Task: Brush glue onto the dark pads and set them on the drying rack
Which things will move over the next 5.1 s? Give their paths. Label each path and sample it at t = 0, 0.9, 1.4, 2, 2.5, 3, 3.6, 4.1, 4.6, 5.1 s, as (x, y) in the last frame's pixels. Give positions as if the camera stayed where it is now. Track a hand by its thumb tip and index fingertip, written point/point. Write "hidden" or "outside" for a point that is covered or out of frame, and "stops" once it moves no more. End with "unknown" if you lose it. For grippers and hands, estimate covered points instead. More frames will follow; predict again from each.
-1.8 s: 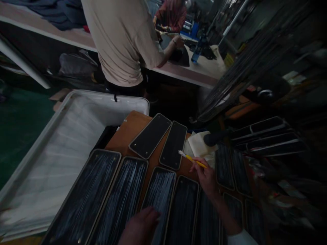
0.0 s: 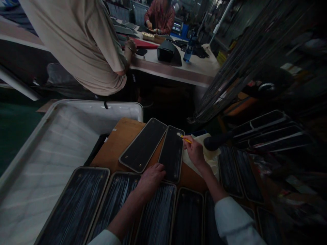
yellow-handled glue brush: (186, 140) (234, 180) (225, 177) (238, 182) (233, 183) (244, 188) (228, 195) (188, 139) (185, 145) (187, 175)
left hand: (163, 178)/(166, 178) (143, 166)/(146, 156) (143, 165)/(141, 154) (141, 158)/(135, 149) (133, 153)/(129, 147) (148, 169)/(153, 164) (156, 179)/(162, 174) stops
right hand: (184, 140)/(182, 138) (237, 184)/(231, 180) (227, 180)/(221, 176) (244, 182)/(238, 179) (248, 191)/(245, 193) (257, 195)/(252, 192) (231, 201)/(226, 195) (187, 139)/(185, 137) (185, 145)/(183, 144) (189, 179)/(185, 177)

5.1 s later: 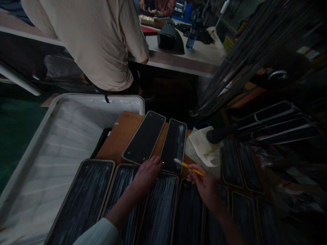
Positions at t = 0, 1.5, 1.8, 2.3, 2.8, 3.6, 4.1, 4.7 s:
yellow-handled glue brush: (189, 167) (180, 126) (174, 146) (175, 163) (175, 139) (150, 154) (161, 119) (140, 166)
left hand: (159, 169)/(163, 167) (158, 169)/(162, 166) (158, 169)/(162, 166) (158, 169)/(160, 169) (142, 165)/(147, 159) (136, 163)/(140, 158) (130, 162)/(134, 155) (127, 160)/(132, 158)
right hand: (191, 171)/(187, 169) (178, 126)/(176, 125) (173, 149)/(171, 147) (176, 167)/(174, 165) (177, 139)/(175, 138) (150, 159)/(148, 157) (160, 119)/(159, 118) (139, 170)/(137, 168)

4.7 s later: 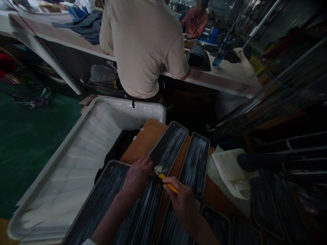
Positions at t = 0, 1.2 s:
yellow-handled glue brush: (167, 181) (172, 158)
right hand: (166, 186)/(163, 183) (172, 164)/(168, 161)

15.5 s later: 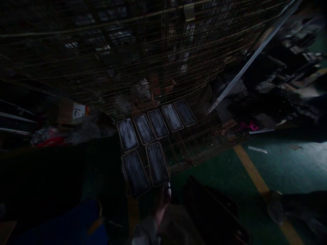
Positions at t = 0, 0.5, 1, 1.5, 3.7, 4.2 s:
dark pad with tan edge: hidden (198, 162) (182, 156) (176, 155) (172, 163) (172, 163)
dark pad with tan edge: hidden (208, 154) (198, 150) (190, 147) stops

